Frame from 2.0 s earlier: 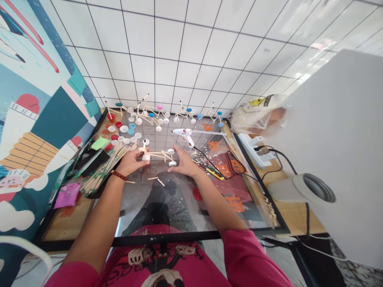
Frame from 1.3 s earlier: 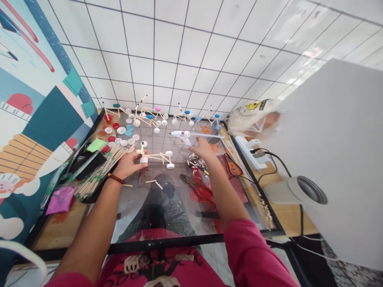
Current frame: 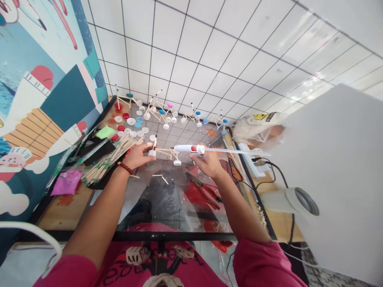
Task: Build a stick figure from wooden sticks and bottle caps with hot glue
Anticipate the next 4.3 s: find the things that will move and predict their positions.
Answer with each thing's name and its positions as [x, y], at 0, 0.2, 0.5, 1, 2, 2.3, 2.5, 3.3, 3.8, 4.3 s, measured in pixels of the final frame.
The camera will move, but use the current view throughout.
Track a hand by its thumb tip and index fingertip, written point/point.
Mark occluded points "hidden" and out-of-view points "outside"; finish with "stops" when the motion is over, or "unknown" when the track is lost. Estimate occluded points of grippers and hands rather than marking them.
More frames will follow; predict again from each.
white hot glue gun: [193, 149] [194, 150] [193, 149] [191, 149] [192, 149] [194, 149] [193, 153] [194, 146] [199, 127] [196, 133]
right hand: [190, 155]/[189, 152] [192, 156]/[192, 154] [191, 154]/[190, 152] [190, 154]/[189, 152] [190, 153]/[190, 151] [192, 154]/[192, 154] [192, 158]/[191, 157] [192, 151]/[190, 152] [196, 132]/[196, 132] [204, 142]/[205, 140]

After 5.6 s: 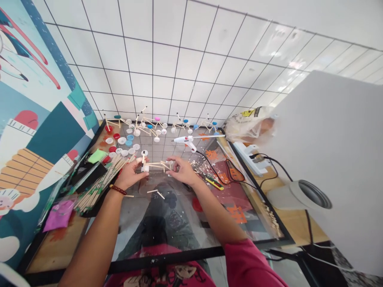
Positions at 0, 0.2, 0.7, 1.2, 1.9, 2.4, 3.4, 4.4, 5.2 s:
clear bag of blue clay: hidden hidden hidden hidden hidden hidden hidden [141, 230] [153, 267]
left hand: [150, 174]/[148, 160] [150, 174]/[148, 159] [148, 173]/[140, 148] unknown
right hand: [167, 173]/[167, 161] [172, 166]/[173, 155] [194, 171]/[193, 168] [212, 173]/[209, 168] [226, 246]/[228, 253] outside [163, 264]/[167, 271] [165, 249]/[166, 222] [166, 276]/[165, 281]

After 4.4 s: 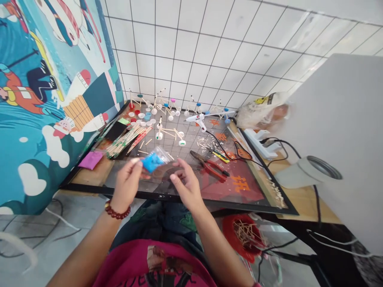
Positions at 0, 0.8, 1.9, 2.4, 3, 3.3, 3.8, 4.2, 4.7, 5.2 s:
clear bag of blue clay: [156, 160] [162, 187] [170, 195] [159, 190] [165, 195] [165, 195] [173, 183] [185, 167] [180, 152] [176, 150]
left hand: [139, 161]/[143, 160] [152, 178]/[158, 177] [169, 204]/[163, 208] [163, 201]/[159, 208] [165, 207]/[170, 183] [165, 199]/[168, 183] [172, 189]/[173, 172] [183, 174]/[184, 164] [178, 156]/[181, 148] [173, 155]/[175, 146]
right hand: [173, 176]/[175, 161] [173, 192]/[171, 199] [161, 210]/[162, 216] [173, 202]/[173, 211] [175, 196]/[176, 204] [177, 195]/[181, 196] [209, 170]/[212, 161] [209, 169]/[214, 163] [185, 151]/[186, 150] [183, 150]/[182, 153]

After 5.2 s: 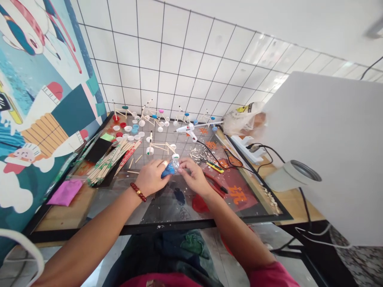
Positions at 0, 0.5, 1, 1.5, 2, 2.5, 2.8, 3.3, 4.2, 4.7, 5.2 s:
clear bag of blue clay: [171, 168] [174, 170] [173, 172] [174, 171] [173, 175] [177, 173] [177, 170] [171, 170] [170, 171] [169, 174] [170, 176]
left hand: [169, 173]/[170, 163] [171, 175]/[173, 166] [168, 172]/[172, 171] [173, 173]/[170, 178] [171, 172]/[168, 178] [177, 169]/[175, 168] [177, 171]/[175, 166] [177, 173]/[175, 167] [175, 170]/[169, 169] [178, 176]/[171, 172] [179, 178]/[172, 175]
right hand: [180, 169]/[179, 172] [183, 170]/[179, 168] [179, 178]/[175, 168] [178, 175]/[175, 168] [174, 184]/[172, 173] [183, 174]/[179, 165] [183, 174]/[181, 161] [181, 170]/[179, 167] [183, 172]/[175, 166] [175, 185]/[172, 171] [172, 184]/[173, 174]

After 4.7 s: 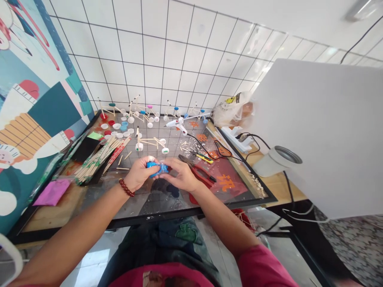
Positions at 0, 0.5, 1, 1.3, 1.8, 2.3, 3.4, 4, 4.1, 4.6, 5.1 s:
clear bag of blue clay: [156, 167] [157, 170] [157, 166] [155, 164] [155, 163] [155, 163] [155, 163] [155, 162] [155, 162] [156, 162] [152, 159]
small lump of blue clay: hidden hidden [175, 168] [182, 151] [181, 155] [183, 159] [189, 157] [184, 153] [180, 153] [187, 155] [175, 158]
left hand: [164, 168]/[158, 165] [166, 170]/[160, 168] [165, 166]/[159, 166] [161, 160]/[155, 162] [159, 160]/[154, 161] [159, 159]/[154, 160] [159, 159]/[155, 161] [160, 159]/[155, 161] [160, 159]/[155, 161] [160, 160]/[155, 161] [156, 156]/[150, 158]
right hand: [161, 178]/[159, 164] [159, 177]/[160, 168] [166, 170]/[171, 172] [189, 145]/[180, 152] [182, 154]/[179, 151] [183, 152]/[185, 157] [189, 142]/[186, 156] [183, 148]/[179, 149] [182, 151]/[177, 148] [187, 143]/[181, 155] [171, 162]/[173, 156]

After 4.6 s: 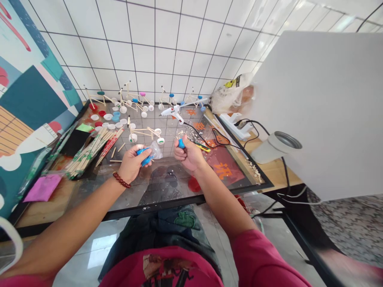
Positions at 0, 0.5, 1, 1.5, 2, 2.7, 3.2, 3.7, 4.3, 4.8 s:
clear bag of blue clay: [149, 153] [145, 150] [154, 151] [156, 152] [157, 152] [154, 156] [152, 156] [154, 158] [139, 150] [147, 151]
small lump of blue clay: [181, 144] [169, 148] [163, 160] stops
left hand: [153, 151]/[148, 152] [149, 146]/[143, 149] [155, 155]/[151, 147] [158, 157]/[153, 150] [156, 154]/[153, 148] [153, 154]/[149, 154] [155, 156]/[150, 155] [159, 159]/[154, 156] [146, 147]/[141, 149] [152, 149]/[149, 152]
right hand: [181, 131]/[176, 145] [165, 152]/[167, 146] [166, 157]/[164, 145] [163, 153]/[168, 147] [166, 150]/[171, 152] [163, 156]/[156, 154] [160, 159]/[154, 152] [160, 158]/[158, 158] [165, 156]/[163, 152] [166, 149]/[167, 148]

